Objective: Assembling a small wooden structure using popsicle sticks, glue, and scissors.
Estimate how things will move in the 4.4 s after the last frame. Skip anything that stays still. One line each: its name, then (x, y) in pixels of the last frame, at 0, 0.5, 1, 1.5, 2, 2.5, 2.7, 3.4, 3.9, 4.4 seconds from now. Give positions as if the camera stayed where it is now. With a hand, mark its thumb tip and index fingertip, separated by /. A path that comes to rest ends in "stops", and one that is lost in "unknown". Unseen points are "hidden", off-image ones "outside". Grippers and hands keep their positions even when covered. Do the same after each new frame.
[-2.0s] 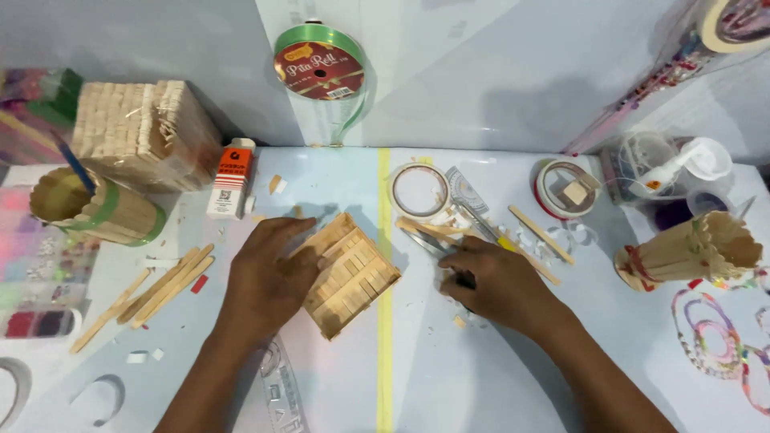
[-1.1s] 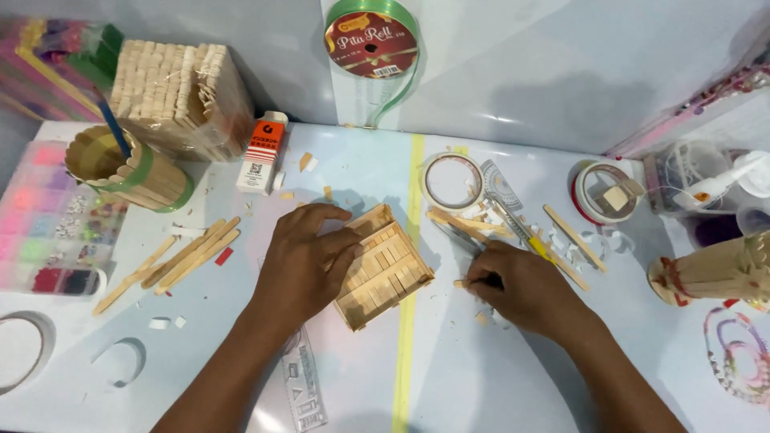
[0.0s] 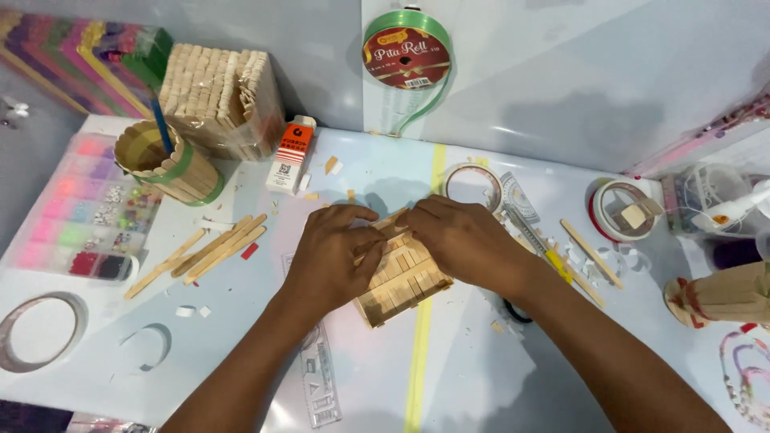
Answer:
popsicle-stick tray: (401, 271) (401, 271) (402, 271) (400, 270) (398, 269) (417, 231) (436, 215) (404, 261) stops
short popsicle-stick piece: hidden hidden hidden hidden (438, 248) (465, 220) (466, 233) (470, 273) (459, 336) (459, 336)
left hand: (380, 246)/(385, 241) (377, 246)/(384, 242) (379, 246)/(384, 242) (375, 236)/(381, 218) (347, 238)/(336, 252) (383, 256)/(361, 196) (379, 251)/(375, 220) (358, 228)/(337, 207) (303, 205)/(321, 204) (293, 211)/(315, 211)
right hand: (414, 228)/(408, 230) (408, 230)/(407, 232) (406, 229)/(407, 232) (417, 232)/(420, 239) (445, 238)/(436, 241) (476, 214)/(464, 218) (504, 235)/(502, 237) (481, 266)/(479, 270) (463, 309)/(461, 315) (486, 286)/(476, 292)

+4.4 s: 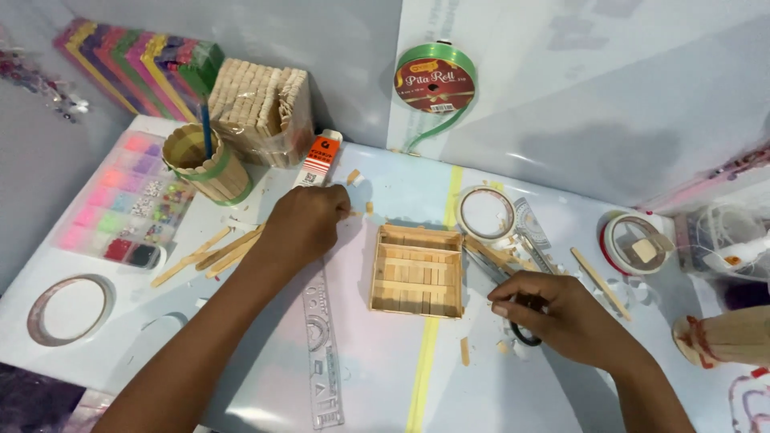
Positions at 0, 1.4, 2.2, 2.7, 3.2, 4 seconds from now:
popsicle-stick tray: (417, 272) (435, 279) stops
short popsicle-stick piece: (353, 214) (441, 250) (440, 251) (444, 251) (435, 251) (443, 250)
left hand: (317, 217)/(336, 219) (422, 250)/(435, 247) (416, 251)/(423, 251) (439, 258)/(435, 250) (410, 260)/(428, 247) (428, 254)/(438, 248)
right hand: (496, 303)/(486, 309) (459, 250)/(447, 249) (453, 252)/(445, 249) (452, 252)/(451, 252) (456, 252)/(451, 253) (465, 247)/(454, 244)

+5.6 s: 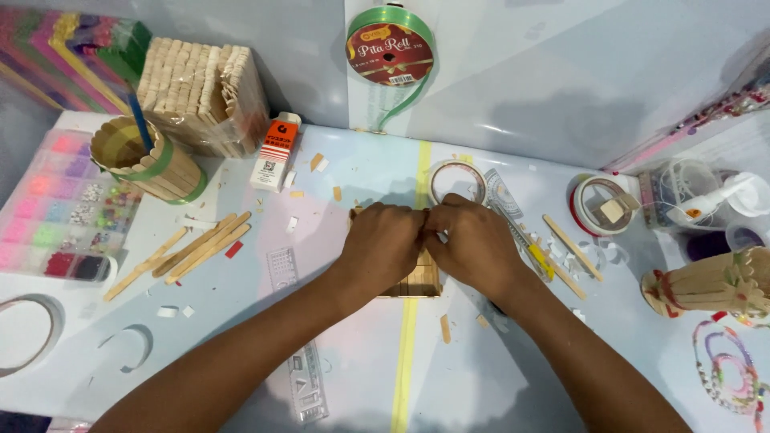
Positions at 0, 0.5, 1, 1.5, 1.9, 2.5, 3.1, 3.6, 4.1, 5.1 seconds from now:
popsicle-stick tray: (415, 268) (416, 267) (416, 267) (416, 266) (416, 267) (417, 268) (416, 269) (397, 271) (392, 271) (361, 232)
short popsicle-stick piece: hidden (426, 233) (425, 233) hidden hidden hidden hidden (425, 258) (416, 261) (357, 288)
left hand: (412, 238)/(414, 234) (420, 243)/(417, 233) (415, 239)/(416, 233) (414, 242)/(414, 235) (416, 241)/(417, 235) (417, 239)/(417, 233) (415, 239)/(415, 236) (416, 260)/(418, 259) (409, 257)/(401, 251) (355, 297)/(337, 299)
right hand: (432, 232)/(428, 234) (447, 222)/(435, 220) (437, 229)/(433, 229) (433, 229)/(435, 233) (433, 229)/(434, 229) (436, 229)/(435, 228) (446, 221)/(442, 224) (458, 251)/(439, 227) (441, 270)/(431, 247) (389, 309)/(380, 272)

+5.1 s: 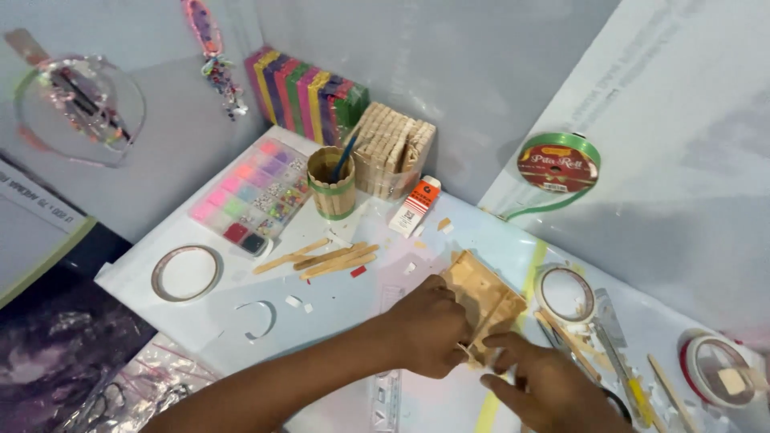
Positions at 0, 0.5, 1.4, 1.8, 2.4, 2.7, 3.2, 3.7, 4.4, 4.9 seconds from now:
popsicle-stick tray: (484, 301) (470, 323) (500, 304) (497, 308) (506, 310) (508, 309) (509, 310) (509, 310) (506, 316) (512, 317)
blue pencil: (344, 156) (347, 156) (599, 207) (495, 342) (462, 376) (461, 374) (460, 373) (461, 371) (588, 344) (549, 381)
short popsicle-stick piece: (464, 349) (463, 348) (479, 347) (471, 352) (474, 353) (476, 353) (478, 353) (478, 352) (482, 355) (486, 355)
left hand: (460, 356)/(442, 351) (460, 354)/(462, 353) (473, 339)/(471, 343) (465, 345)/(465, 345) (466, 348)/(473, 352) (474, 355)/(479, 354) (481, 362)/(480, 354) (478, 357)/(480, 354) (484, 358)/(482, 355) (492, 360)/(487, 356)
right hand: (488, 381)/(485, 343) (341, 149)/(360, 131) (589, 284)/(578, 239) (538, 348)/(525, 349) (513, 362)/(493, 356) (513, 365)/(494, 356) (513, 366)/(494, 357) (511, 366)/(494, 354) (572, 341)/(531, 338) (525, 359)/(517, 359)

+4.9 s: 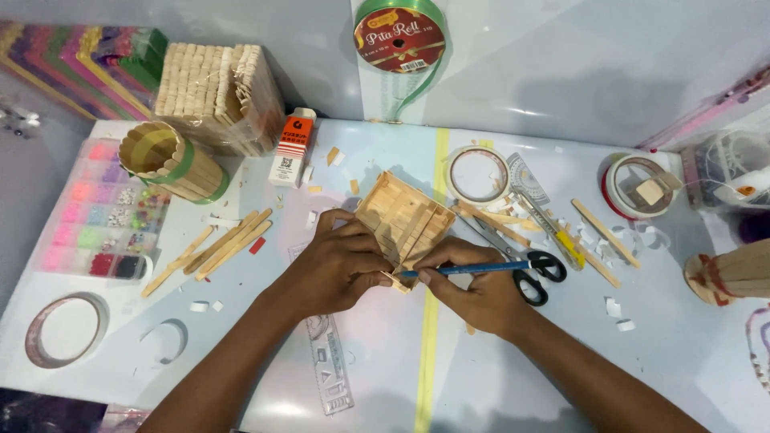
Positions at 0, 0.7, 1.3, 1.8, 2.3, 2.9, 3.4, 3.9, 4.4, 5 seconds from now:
blue pencil: (469, 269) (470, 266) (479, 261) (450, 292) (442, 295) (442, 296) (443, 295) (474, 248) (482, 287) (483, 293)
right hand: (423, 266)/(414, 269) (422, 266)/(415, 271) (426, 260)/(417, 260) (416, 277)/(395, 265) (411, 281)/(383, 275) (414, 282)/(386, 273) (412, 281)/(388, 272) (425, 258)/(411, 260) (428, 280)/(416, 280) (437, 280)/(422, 278)

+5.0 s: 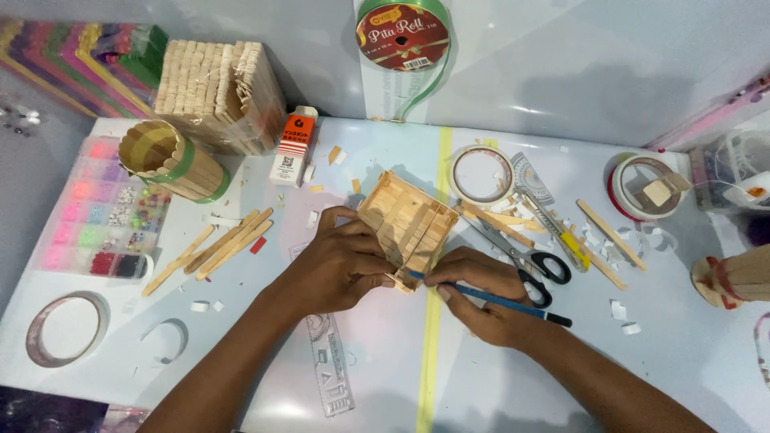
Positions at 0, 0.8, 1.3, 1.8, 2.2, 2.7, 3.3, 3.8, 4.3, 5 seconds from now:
blue pencil: (486, 296) (437, 289) (438, 289) (481, 271) (492, 277) (484, 276) stops
right hand: (440, 282)/(424, 280) (403, 271)/(391, 272) (401, 272)/(390, 271) (444, 250)/(420, 244) (445, 274)/(429, 266) (437, 276)/(422, 272) stops

